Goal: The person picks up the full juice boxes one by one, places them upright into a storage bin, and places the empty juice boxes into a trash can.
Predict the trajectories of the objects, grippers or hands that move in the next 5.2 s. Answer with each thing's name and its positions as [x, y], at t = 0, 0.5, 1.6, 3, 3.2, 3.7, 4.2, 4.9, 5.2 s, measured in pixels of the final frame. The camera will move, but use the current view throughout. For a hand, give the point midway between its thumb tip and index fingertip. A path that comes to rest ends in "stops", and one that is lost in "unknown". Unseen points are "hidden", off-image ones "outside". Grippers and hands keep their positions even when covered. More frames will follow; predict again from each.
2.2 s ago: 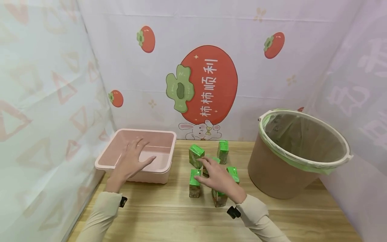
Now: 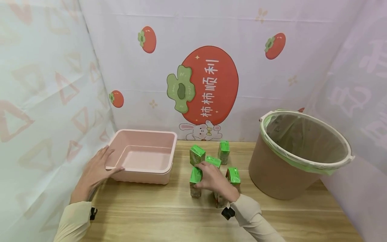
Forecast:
green-topped juice box: [195, 182] [194, 167] [159, 146] [152, 162] stops
right hand: [195, 178] [192, 163] [156, 142] [151, 163] [151, 164] [150, 160] [159, 155] [182, 164] [196, 171]

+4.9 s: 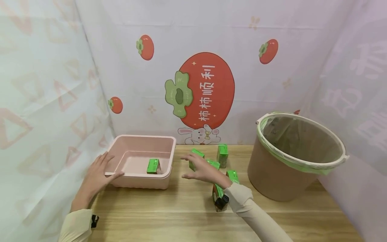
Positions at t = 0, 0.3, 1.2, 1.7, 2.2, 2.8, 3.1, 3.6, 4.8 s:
green-topped juice box: [218, 198] [218, 198] [218, 198] [220, 198] [219, 197] [211, 189] [203, 185] [186, 173] [145, 153]
right hand: [181, 167] [194, 174] [215, 190] [217, 194] [217, 194] [209, 185] [202, 180] [185, 166] [142, 146]

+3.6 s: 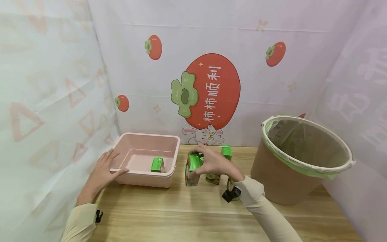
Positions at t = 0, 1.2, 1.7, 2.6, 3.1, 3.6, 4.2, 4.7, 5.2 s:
green-topped juice box: [192, 170] [152, 150] [144, 154] [145, 163] stops
right hand: [189, 165] [147, 144] [139, 148] [142, 163] [142, 164] [153, 150] [193, 148] [219, 163] [230, 177]

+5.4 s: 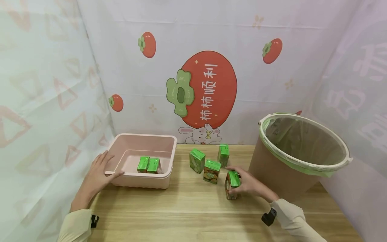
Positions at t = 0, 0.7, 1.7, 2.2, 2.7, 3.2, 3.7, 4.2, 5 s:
green-topped juice box: [232, 185] [231, 181] [189, 155] [151, 149] [128, 153] [128, 158] [130, 163] [132, 164] [132, 165]
right hand: [228, 181] [229, 178] [185, 150] [146, 145] [124, 148] [125, 155] [127, 164] [130, 167] [147, 154]

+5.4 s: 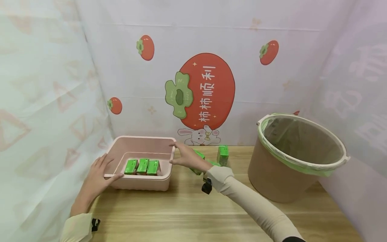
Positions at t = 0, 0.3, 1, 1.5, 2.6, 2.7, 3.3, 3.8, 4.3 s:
green-topped juice box: [215, 165] [215, 165] [211, 172] [210, 173] [160, 143] [158, 144] [155, 153] [156, 157] [157, 160]
right hand: [169, 153] [183, 156] [211, 166] [210, 168] [159, 136] [157, 137] [153, 148] [155, 154] [157, 157]

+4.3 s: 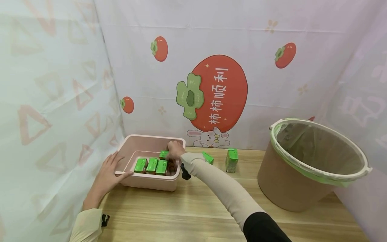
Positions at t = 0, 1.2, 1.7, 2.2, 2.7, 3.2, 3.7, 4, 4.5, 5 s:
right hand: [166, 157] [173, 139] [195, 135] [221, 133] [246, 132] [267, 133] [294, 137] [306, 140] [329, 144] [344, 147]

